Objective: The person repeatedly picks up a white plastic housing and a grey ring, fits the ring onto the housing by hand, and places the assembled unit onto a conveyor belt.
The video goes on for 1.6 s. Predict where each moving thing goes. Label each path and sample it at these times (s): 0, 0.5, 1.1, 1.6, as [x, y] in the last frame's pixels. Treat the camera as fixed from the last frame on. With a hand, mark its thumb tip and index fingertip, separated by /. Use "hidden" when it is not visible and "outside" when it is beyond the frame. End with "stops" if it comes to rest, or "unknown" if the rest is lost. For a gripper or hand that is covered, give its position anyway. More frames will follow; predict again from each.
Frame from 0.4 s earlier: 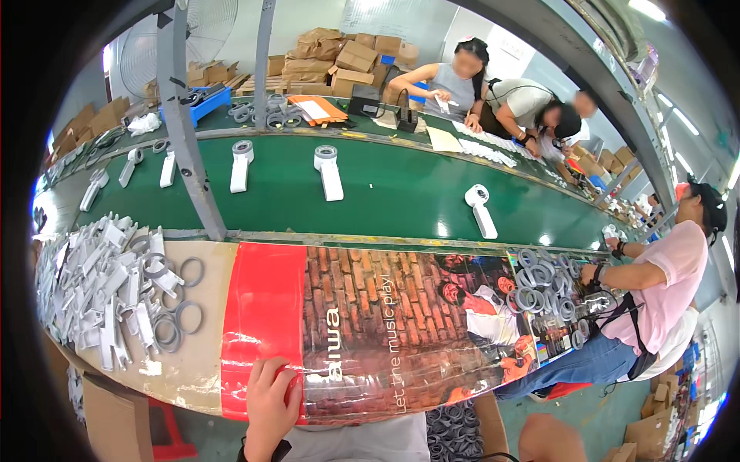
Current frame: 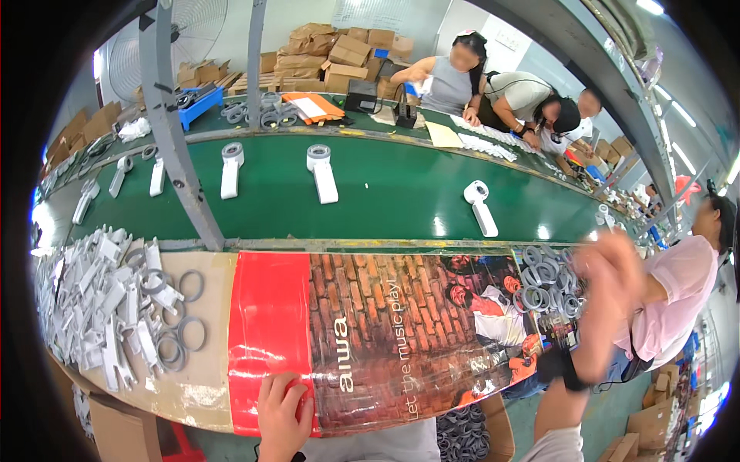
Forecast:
white plastic housing: [480, 207] [472, 210] [317, 383] [342, 400]
left hand: [309, 402]/[305, 393] [299, 406]/[286, 381] [348, 409]/[311, 362] [363, 419]/[346, 385]
right hand: [589, 254]/[591, 242] [464, 219]/[476, 209] [504, 316]/[511, 291] [527, 301]/[532, 282]

